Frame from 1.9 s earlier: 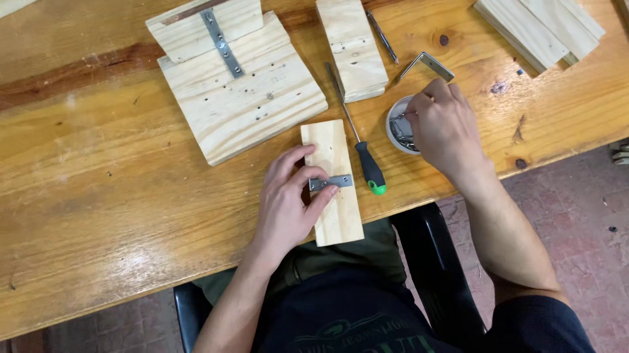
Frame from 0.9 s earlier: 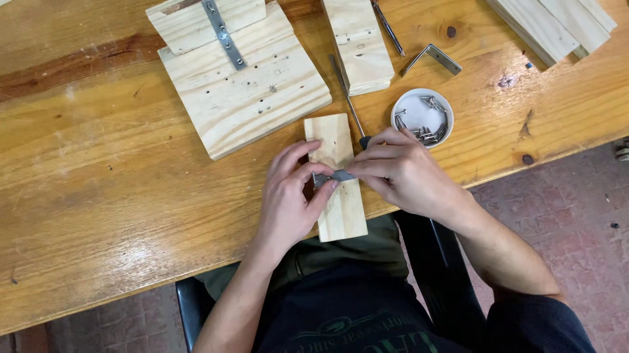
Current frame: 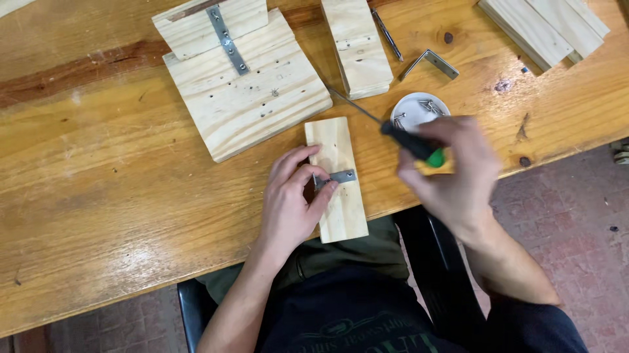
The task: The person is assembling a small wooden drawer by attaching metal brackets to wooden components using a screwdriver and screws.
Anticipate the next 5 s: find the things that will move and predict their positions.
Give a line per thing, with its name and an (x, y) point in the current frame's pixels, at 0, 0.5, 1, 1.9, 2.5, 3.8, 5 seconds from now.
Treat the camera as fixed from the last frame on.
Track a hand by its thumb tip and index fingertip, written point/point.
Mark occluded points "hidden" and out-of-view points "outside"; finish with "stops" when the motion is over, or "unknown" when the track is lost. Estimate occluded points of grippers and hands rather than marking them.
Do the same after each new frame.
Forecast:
green and black screwdriver: (391, 130) (450, 139) (408, 138) (390, 146) (385, 149) (384, 169) (370, 164)
right hand: (397, 151)/(410, 133) (510, 137)/(576, 73) (453, 129)/(482, 69) (370, 157)/(435, 119) (412, 143)/(432, 116) (405, 170)/(451, 138) (373, 158)/(430, 130)

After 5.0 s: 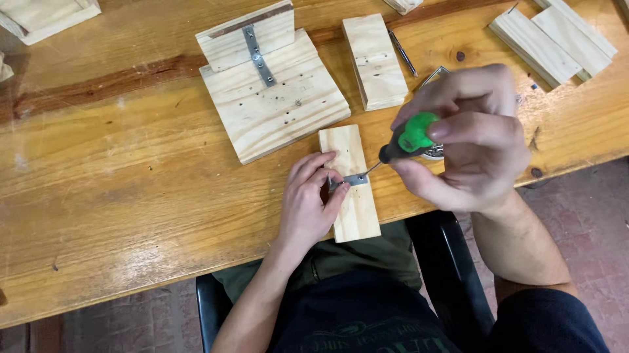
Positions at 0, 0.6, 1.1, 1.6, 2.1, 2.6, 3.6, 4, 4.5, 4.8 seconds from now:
small wooden plank with metal bracket: (350, 182) (349, 184) (329, 166) (307, 155) (310, 154) (326, 147) (347, 129) (354, 139) (375, 112) (380, 103)
green and black screwdriver: (393, 150) (407, 145) (427, 108) (374, 137) (388, 154) stops
wooden drawer base with attached side: (275, 96) (275, 96) (275, 96) (275, 96) (275, 96) (275, 96) (273, 90) (275, 88) (277, 101) (280, 114)
small metal screw: (362, 176) (361, 176) (340, 162) (323, 148) (330, 152) hidden hidden hidden hidden hidden
left hand: (347, 184)/(343, 183) (341, 187)/(342, 184) (329, 179)/(326, 172) (301, 172)/(301, 167) (303, 172)/(301, 169) (323, 181)/(303, 167) (293, 168)/(275, 140) (304, 175)/(275, 116) (301, 179)/(273, 137) (303, 199)/(277, 148)
right hand: (392, 153)/(444, 126) (414, 145)/(461, 112) (432, 125)/(478, 117) (374, 157)/(386, 139) (330, 163)/(325, 126) (337, 159)/(338, 122) (358, 144)/(357, 110) (367, 143)/(361, 112) (389, 114)/(398, 92) (398, 109)/(406, 86)

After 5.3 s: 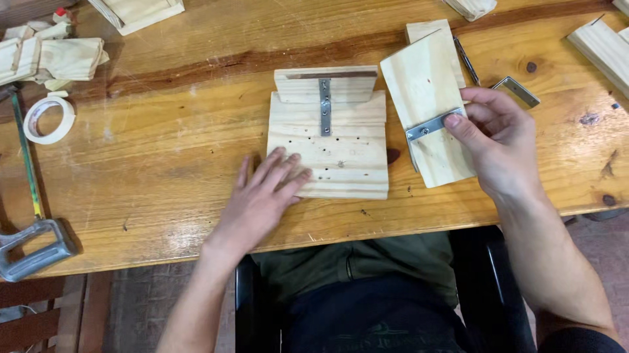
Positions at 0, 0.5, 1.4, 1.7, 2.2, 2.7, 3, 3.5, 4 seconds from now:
small wooden plank with metal bracket: (429, 110) (441, 107) (366, 36) (340, 89) (357, 113) (353, 114) stops
wooden drawer base with attached side: (327, 143) (325, 134) (369, 182) stops
left hand: (290, 200)/(311, 173) (308, 151)/(307, 126) (377, 199)/(391, 164) (355, 185)/(344, 179) (358, 183)/(359, 166) stops
right hand: (448, 119)/(460, 95) (463, 119)/(479, 93) (393, 33)/outside (345, 89)/(328, 71) (362, 119)/(349, 103) stops

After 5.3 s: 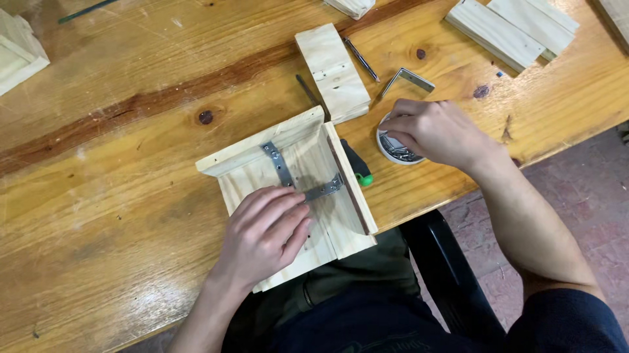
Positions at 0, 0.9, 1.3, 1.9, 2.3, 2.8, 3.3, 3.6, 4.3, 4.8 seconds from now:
green and black screwdriver: (349, 152) (349, 152) (349, 152) (349, 152) (349, 152) (349, 152) (349, 152) (349, 152) (421, 80) (312, 154)
small metal screw: (381, 133) (345, 186) (277, 201) (283, 185) (286, 186) (279, 189) (269, 194) (277, 188) (279, 191) (279, 193)
left hand: (311, 217)/(311, 209) (314, 220)/(320, 206) (280, 209)/(279, 202) (284, 215)/(275, 195) (294, 221)/(282, 192) (292, 218)/(281, 192) (289, 212)/(283, 192) (285, 191)/(284, 177) (290, 190)/(288, 182) (289, 189)/(288, 184)
right hand: (386, 134)/(391, 133) (360, 185)/(358, 193) (289, 212)/(278, 202) (287, 176)/(289, 182) (291, 179)/(289, 185) (287, 185)/(291, 184) (279, 199)/(289, 184) (367, 149)/(359, 145) (448, 84)/(467, 60) (368, 126)/(376, 69)

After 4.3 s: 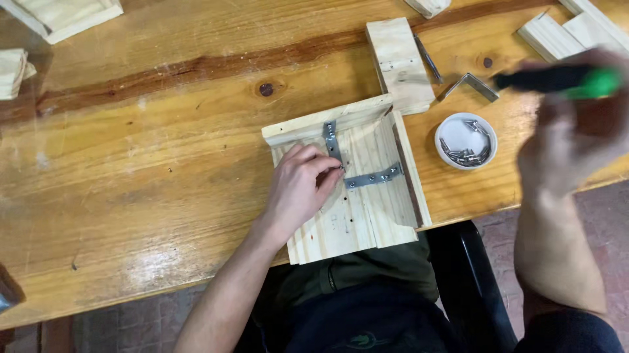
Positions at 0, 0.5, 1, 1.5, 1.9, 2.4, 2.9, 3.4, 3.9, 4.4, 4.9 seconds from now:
green and black screwdriver: (516, 80) (427, 124) (388, 119) (399, 121) (375, 114) (355, 102) (373, 98) (364, 105) (354, 105) (368, 106) (353, 104)
right hand: (540, 89)/(568, 67) (481, 110)/(520, 50) (427, 109)/(418, 68) (387, 132)/(461, 65) (393, 109)/(417, 53) (360, 93)/(392, 37) (373, 80)/(410, 30) (361, 101)/(392, 45) (342, 89)/(380, 41) (356, 83)/(408, 38) (344, 88)/(385, 31)

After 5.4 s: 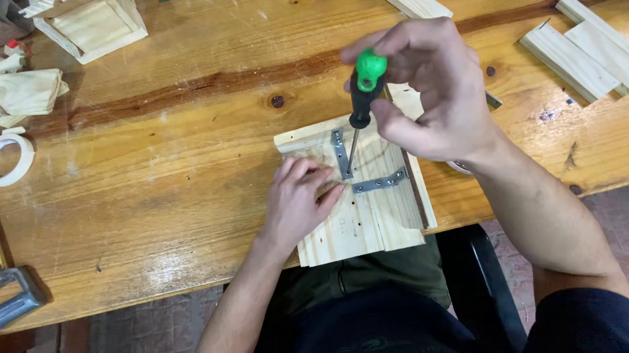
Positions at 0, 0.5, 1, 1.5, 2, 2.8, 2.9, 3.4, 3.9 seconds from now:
green and black screwdriver: (361, 114) (359, 115) (362, 115) (362, 118) (364, 123) (361, 128) stops
right hand: (369, 99)/(386, 51) (368, 110)/(376, 63) (359, 105)/(387, 59) (352, 113)/(390, 65) (371, 106)/(386, 72) (361, 121)/(384, 82) (358, 117)/(383, 77) (344, 125)/(363, 83) (351, 122)/(368, 78)

